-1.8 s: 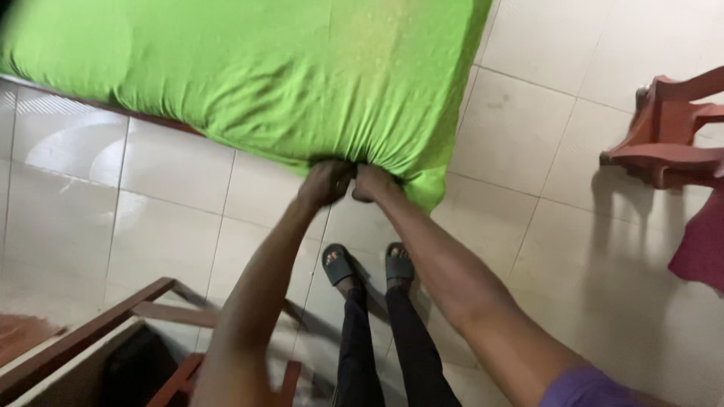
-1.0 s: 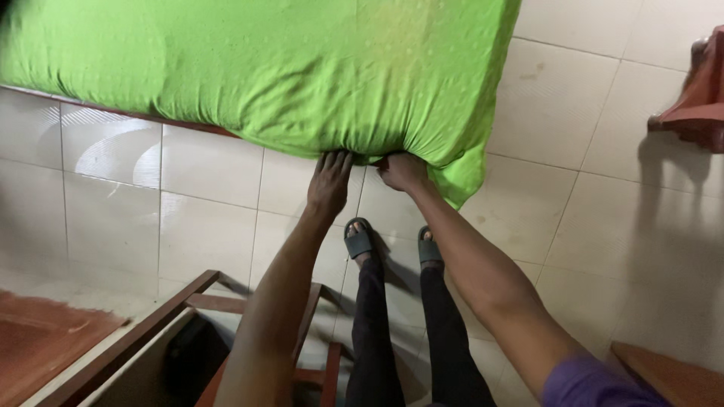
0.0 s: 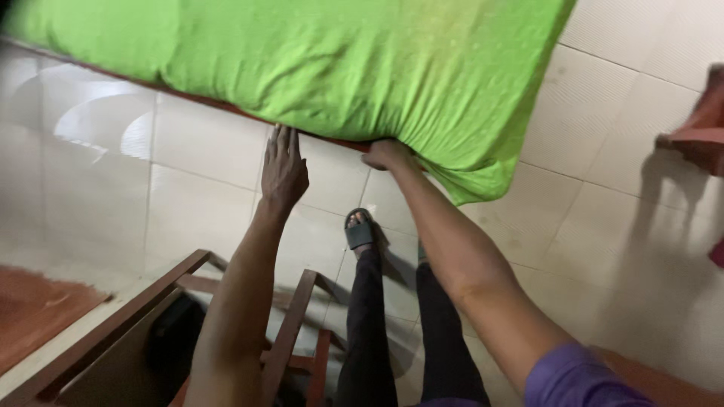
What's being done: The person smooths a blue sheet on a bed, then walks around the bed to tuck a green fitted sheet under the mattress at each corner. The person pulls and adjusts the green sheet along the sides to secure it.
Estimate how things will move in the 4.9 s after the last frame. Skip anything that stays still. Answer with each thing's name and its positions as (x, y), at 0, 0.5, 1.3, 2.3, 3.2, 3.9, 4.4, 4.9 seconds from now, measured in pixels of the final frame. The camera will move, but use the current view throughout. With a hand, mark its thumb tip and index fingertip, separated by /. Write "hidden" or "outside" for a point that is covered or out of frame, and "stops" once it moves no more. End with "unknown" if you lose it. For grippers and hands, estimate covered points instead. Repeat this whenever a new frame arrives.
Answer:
green bed sheet: (317, 62) (326, 58) (346, 59) outside stops
left hand: (306, 157)/(300, 127) (308, 126)/(310, 124) (322, 129)/(316, 110) (543, 251)/(554, 224) outside outside outside outside
right hand: (368, 156)/(378, 155) (358, 190)/(353, 161) (326, 144)/(326, 122) (591, 269)/(583, 236) outside outside outside outside

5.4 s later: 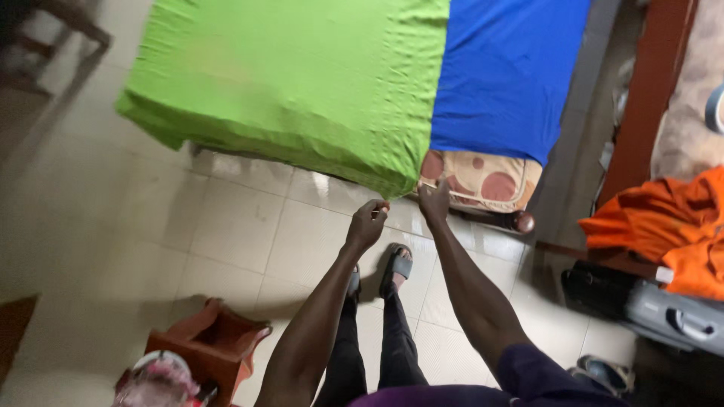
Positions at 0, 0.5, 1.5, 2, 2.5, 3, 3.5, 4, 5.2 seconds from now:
green bed sheet: (294, 79) (289, 92) (286, 87) (289, 103) (296, 98) (299, 82) (291, 77) (297, 88) (295, 98)
left hand: (386, 209)/(388, 205) (387, 214)/(389, 209) (406, 194)/(402, 189) (378, 204)/(386, 187) (381, 200)/(389, 190) (389, 185)/(393, 173) (373, 199)/(382, 187) (381, 192)/(387, 180) (365, 190)/(370, 181)
right hand: (420, 180)/(437, 180) (410, 163)/(415, 167) (400, 206)/(401, 202) (400, 198)/(401, 198) (400, 195)/(402, 196) (384, 207)/(388, 188) (385, 189)/(384, 178) (380, 185)/(383, 180) (384, 190)/(383, 186)

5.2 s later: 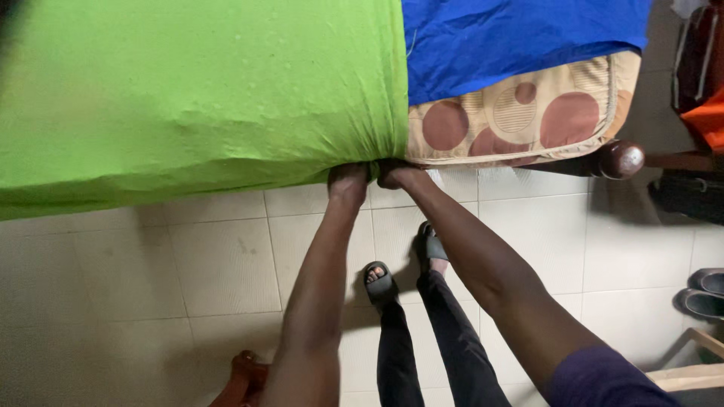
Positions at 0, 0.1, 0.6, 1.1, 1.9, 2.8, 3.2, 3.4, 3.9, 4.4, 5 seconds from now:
green bed sheet: (209, 90) (214, 91) (209, 95) (190, 96) (202, 88) (212, 92) (210, 84) (197, 83) (200, 76) (193, 95) (172, 113)
left hand: (356, 181)/(359, 165) (366, 171)/(364, 147) (371, 154)/(361, 134) (366, 192)/(362, 164) (370, 179)/(368, 150) (380, 159)/(366, 138) (372, 153)/(366, 134) (372, 180)/(372, 161) (382, 175)/(373, 154) (365, 181)/(374, 162) (332, 198)/(318, 174)
right hand: (381, 171)/(378, 164) (376, 172)/(375, 165) (384, 195)/(382, 180) (374, 173)/(372, 163) (382, 194)/(381, 182) (396, 210)/(389, 178) (384, 187)/(379, 176) (373, 167)/(369, 152) (385, 192)/(385, 180) (387, 188)/(380, 163) (367, 204)/(367, 178)

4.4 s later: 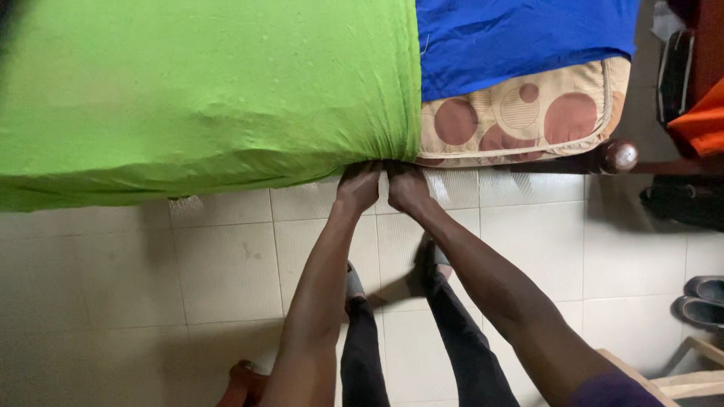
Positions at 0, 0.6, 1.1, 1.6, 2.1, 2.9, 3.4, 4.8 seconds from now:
green bed sheet: (215, 90) (195, 105) (194, 72) (202, 74) (199, 85) (197, 83) (202, 87) (213, 81)
left hand: (374, 179)/(383, 162) (342, 194)/(330, 170) (317, 183)/(316, 170) (310, 191)/(314, 179) (326, 175)/(315, 149) (308, 189)/(311, 167) (293, 206)/(275, 182) (284, 164)/(290, 145)
right hand: (395, 186)/(388, 163) (377, 200)/(377, 175) (335, 194)/(323, 161) (325, 163)/(324, 148) (319, 189)/(326, 174) (334, 182)/(336, 166) (299, 208)/(300, 176) (279, 202)/(286, 189)

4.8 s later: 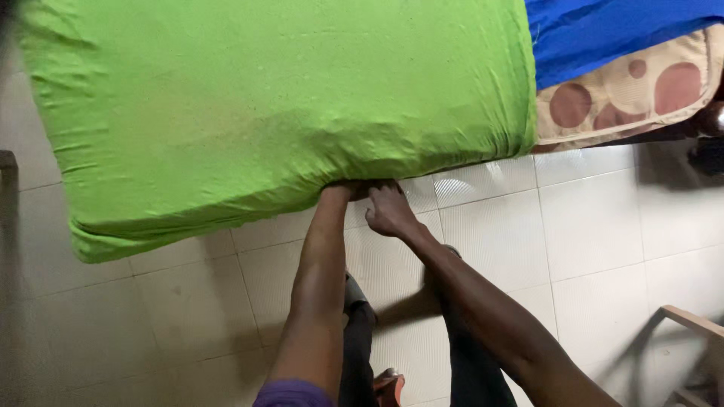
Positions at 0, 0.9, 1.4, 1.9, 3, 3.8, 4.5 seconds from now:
green bed sheet: (288, 102) (326, 114) (315, 119) (319, 97) (327, 100) (327, 87) (332, 101)
left hand: (358, 174)/(359, 155) (297, 220)/(293, 196) (295, 199)/(290, 182) (305, 187)/(296, 170) (303, 214)/(295, 191) (303, 204)/(306, 193) (280, 228)/(276, 221)
right hand: (375, 212)/(375, 198) (342, 200)/(344, 182) (334, 219)/(341, 204) (318, 223)/(310, 209) (311, 198)/(299, 182) (319, 221)/(321, 220) (305, 221)/(312, 198)

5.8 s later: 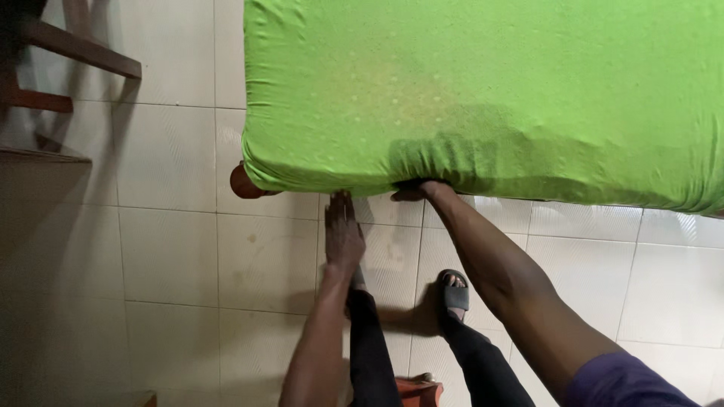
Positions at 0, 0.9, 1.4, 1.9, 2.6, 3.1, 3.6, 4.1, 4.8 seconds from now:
green bed sheet: (481, 96) (478, 115) (457, 117) (434, 110) (435, 100) (450, 92) (419, 115) (430, 123) (441, 127)
left hand: (354, 222)/(345, 193) (342, 181)/(337, 167) (337, 200)/(338, 189) (271, 163)/(264, 145) (266, 164)/(261, 159) (266, 155)/(265, 161) (263, 154)/(259, 152) (276, 163)/(262, 154) (256, 166)/(267, 150)
right hand: (394, 199)/(398, 185) (380, 228)/(380, 191) (390, 162)/(374, 152) (304, 194)/(311, 169) (290, 159)/(292, 159) (288, 187)/(292, 174) (272, 181)/(275, 173) (287, 194)/(283, 190) (285, 187)/(288, 181)

